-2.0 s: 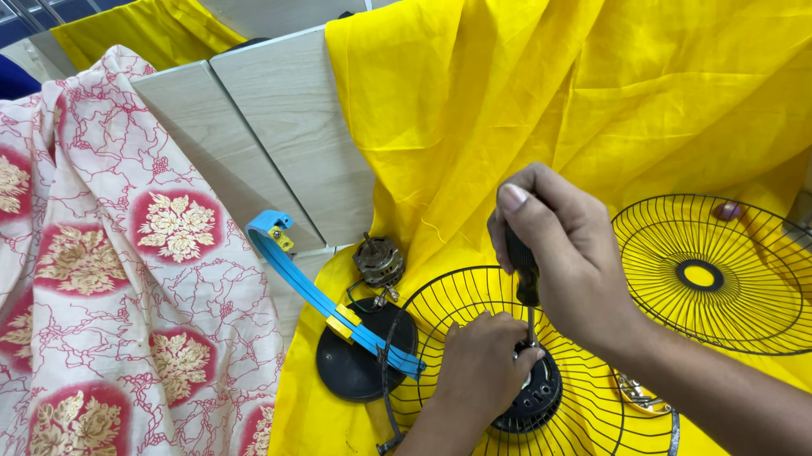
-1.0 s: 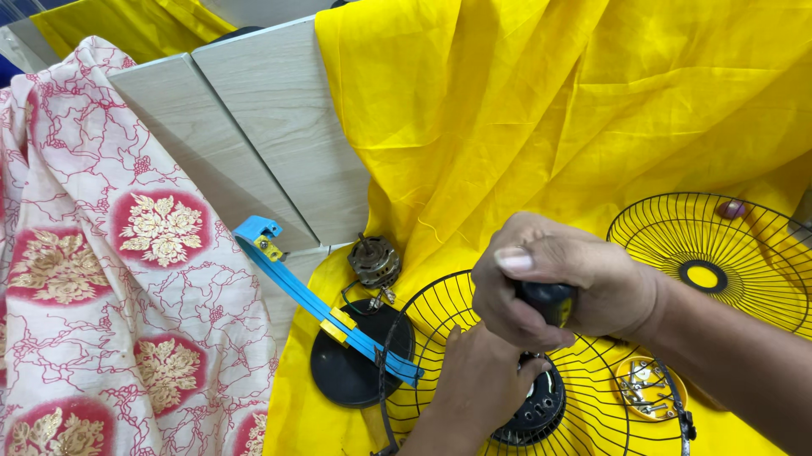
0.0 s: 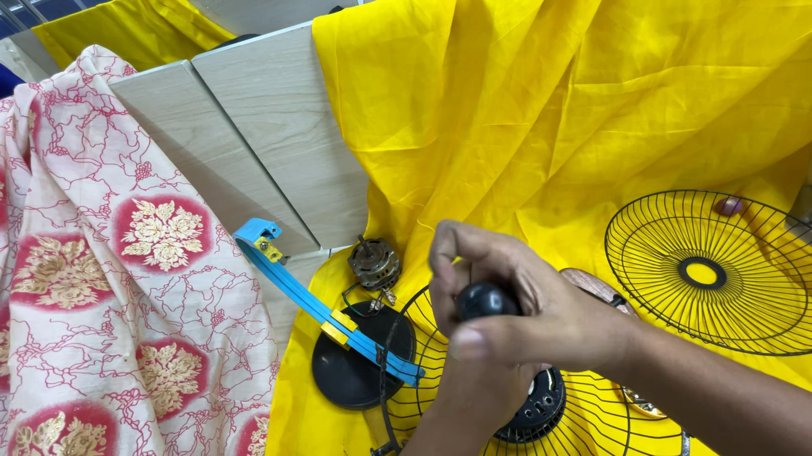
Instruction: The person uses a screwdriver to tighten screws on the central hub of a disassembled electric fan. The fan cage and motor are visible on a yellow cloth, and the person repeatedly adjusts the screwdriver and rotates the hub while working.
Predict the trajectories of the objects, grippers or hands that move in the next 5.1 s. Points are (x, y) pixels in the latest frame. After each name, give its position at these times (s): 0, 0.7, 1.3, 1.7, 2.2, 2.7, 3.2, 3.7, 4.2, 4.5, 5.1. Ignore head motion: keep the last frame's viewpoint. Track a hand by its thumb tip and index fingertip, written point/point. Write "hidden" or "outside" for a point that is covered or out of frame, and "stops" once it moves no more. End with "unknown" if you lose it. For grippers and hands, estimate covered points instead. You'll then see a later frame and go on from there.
black-handled screwdriver: (487, 308) (538, 270) (536, 271) (544, 265) (522, 283) (538, 278) (530, 269) (528, 257) (536, 280) (549, 265) (608, 226)
left hand: (558, 354)/(541, 325) (546, 362)/(525, 356) (548, 359)/(527, 354) (548, 359)/(527, 360) (551, 362)/(527, 351) (546, 357)/(522, 354) (545, 357)/(522, 355) (537, 363)/(523, 350) (543, 362)/(525, 359) (543, 359)/(520, 358) (536, 332)/(517, 334)
right hand: (466, 336)/(462, 305) (545, 198)/(511, 246) (532, 218)/(539, 209) (564, 164)/(520, 240) (515, 235)/(499, 220) (570, 176)/(509, 257) (561, 216)/(505, 219) (513, 248)/(529, 213) (582, 248)/(526, 211) (524, 227)/(534, 205) (668, 155)/(642, 140)

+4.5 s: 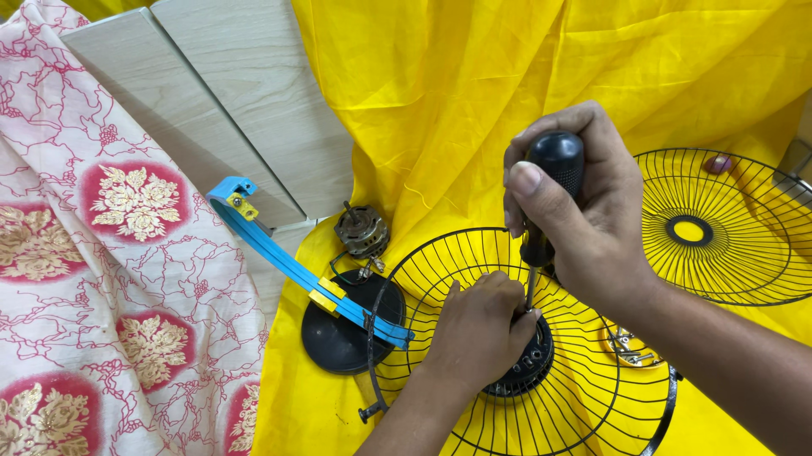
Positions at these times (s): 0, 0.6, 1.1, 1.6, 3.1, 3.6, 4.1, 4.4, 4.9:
black-handled screwdriver: (546, 213) (609, 170) (564, 246) (545, 264) (605, 231) (633, 216) (598, 224) (584, 237) (585, 255)
black wire fan cage with motor hub: (519, 352) (518, 350) (514, 337) (514, 335) (508, 332) (508, 323) (508, 321) (505, 320) (506, 328)
left hand: (537, 317)/(515, 316) (531, 290)/(512, 293) (507, 265)/(503, 289) (512, 264)/(513, 293) (552, 346)/(509, 282) (530, 354)/(502, 275) (545, 354)/(490, 273) (539, 349)/(491, 280) (510, 328)/(487, 286)
right hand: (519, 172)/(531, 150) (679, 84)/(650, 71) (547, 279)/(534, 248) (525, 290)/(521, 266) (555, 251)/(583, 239) (629, 134)/(640, 158) (630, 150)/(641, 182) (604, 161)/(617, 191) (596, 183)/(610, 208)

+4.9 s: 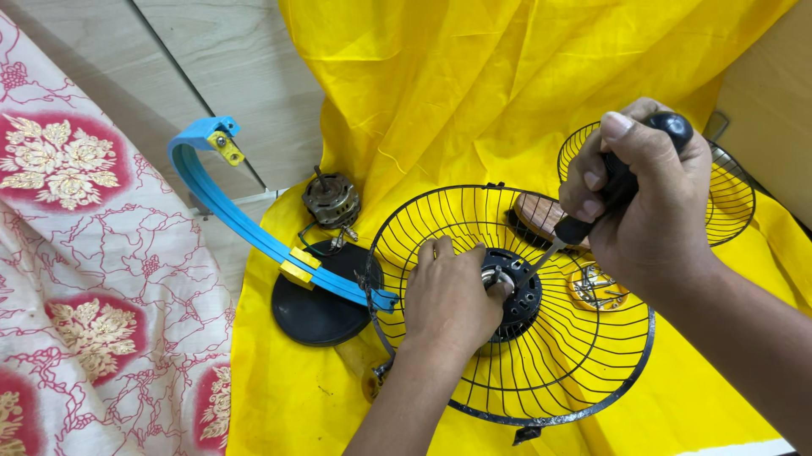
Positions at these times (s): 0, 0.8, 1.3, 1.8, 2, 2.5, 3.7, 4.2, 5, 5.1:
black-handled screwdriver: (603, 200) (600, 208) (601, 211) (574, 205) (554, 196) (550, 196) (535, 202) (541, 207) (522, 209) (522, 202)
left hand: (508, 289)/(481, 251) (479, 309)/(498, 298) (520, 325)/(502, 303) (485, 310)/(463, 296) (481, 313)/(468, 296) (475, 300)/(466, 295) stops
right hand: (618, 127)/(626, 153) (620, 131)/(619, 164) (618, 138)/(618, 158) (605, 137)/(594, 152) (589, 126)/(568, 148) (583, 121)/(563, 147) (560, 144)/(534, 153) (570, 150)/(546, 164) (539, 167)/(523, 188) (541, 143)/(521, 172)

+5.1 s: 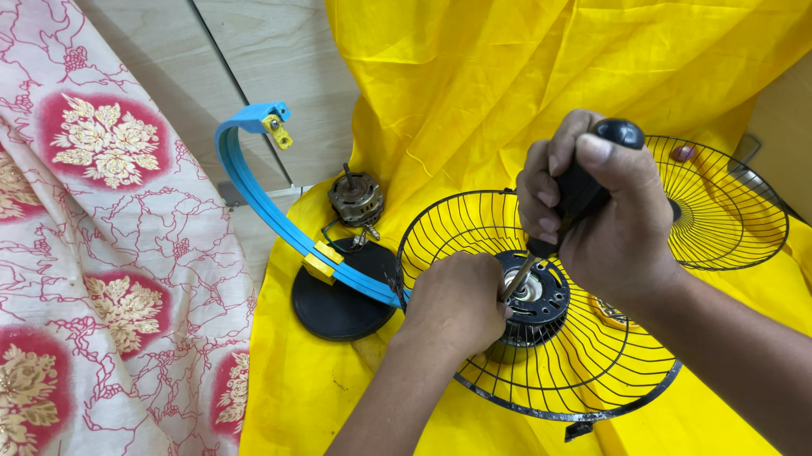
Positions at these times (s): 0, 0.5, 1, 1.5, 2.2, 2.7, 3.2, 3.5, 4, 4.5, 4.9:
black-handled screwdriver: (568, 206) (570, 209) (547, 209) (552, 211) (539, 213) (540, 217) (545, 207) (556, 202) (556, 212) (545, 212) (552, 210)
left hand: (500, 311)/(489, 303) (516, 330)/(495, 306) (536, 343)/(489, 282) (535, 344)/(491, 296) (528, 339)/(493, 270) (531, 342)/(492, 283) (532, 344)/(484, 272) (532, 344)/(484, 277) (536, 347)/(484, 271) (537, 343)/(489, 277) (533, 342)/(483, 270)
right hand: (596, 148)/(568, 177) (619, 122)/(609, 139) (604, 152)/(550, 145) (604, 157)/(600, 137) (565, 169)/(580, 140) (547, 179)/(578, 139) (589, 165)/(569, 124) (593, 149)/(581, 130) (574, 174)/(571, 131) (552, 172)/(556, 130) (557, 159)/(569, 120)

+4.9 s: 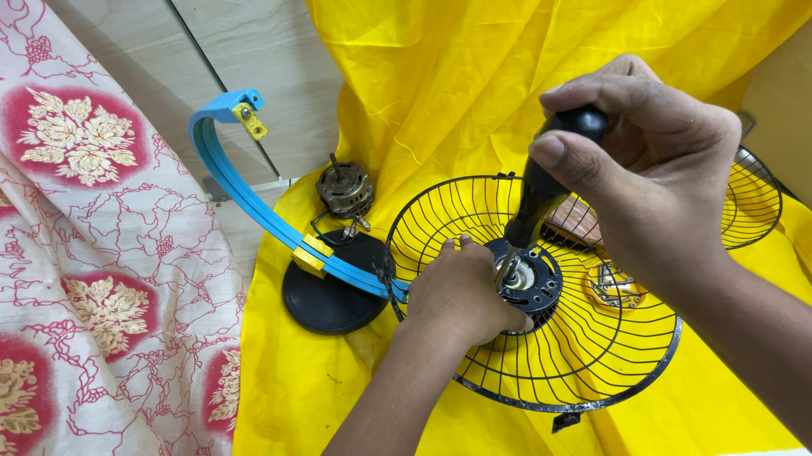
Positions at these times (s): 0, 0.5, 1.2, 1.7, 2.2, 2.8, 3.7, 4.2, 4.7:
black-handled screwdriver: (538, 199) (537, 200) (511, 202) (520, 202) (519, 201) (524, 187) (519, 195) (522, 194) (517, 189)
left hand: (529, 333)/(477, 261) (531, 335)/(478, 262) (528, 334)/(501, 270) (526, 321)/(484, 279) (500, 308)/(479, 276) (500, 302)/(485, 277) (495, 302)/(489, 275) stops
right hand: (541, 145)/(553, 103) (531, 153)/(549, 101) (529, 179)/(523, 113) (512, 174)/(545, 111) (517, 158)/(539, 103) (521, 150)/(538, 91) (532, 150)/(528, 100) (512, 164)/(522, 101) (532, 147)/(515, 92)

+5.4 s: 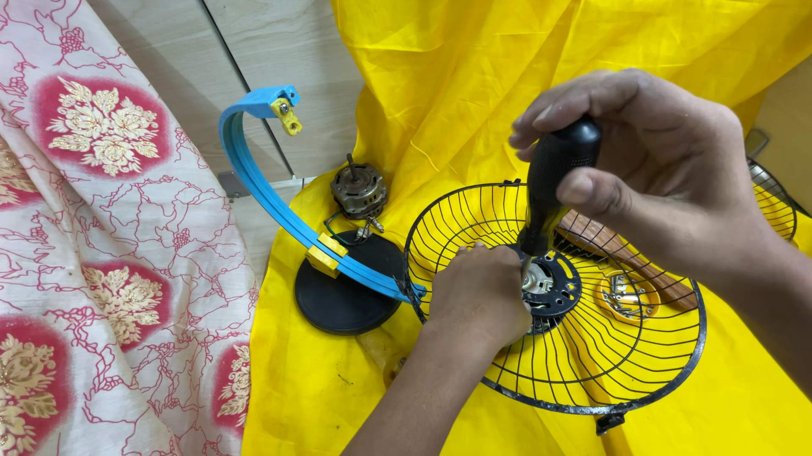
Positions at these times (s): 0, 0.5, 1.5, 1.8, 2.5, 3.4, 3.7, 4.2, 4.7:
black-handled screwdriver: (548, 200) (552, 211) (545, 195) (556, 197) (559, 206) (564, 193) (569, 200) (562, 193) (569, 204)
left hand: (511, 307)/(510, 281) (508, 307)/(506, 285) (512, 308)/(508, 279) (509, 309)/(504, 278) (515, 307)/(506, 278) (527, 316)/(506, 275) stops
right hand: (571, 183)/(553, 124) (582, 199)/(546, 141) (574, 160)/(568, 117) (567, 150)/(582, 115) (569, 166)/(584, 117) (582, 150)/(580, 97) (580, 151)/(579, 101) (580, 175)/(572, 99) (605, 177)/(577, 83)

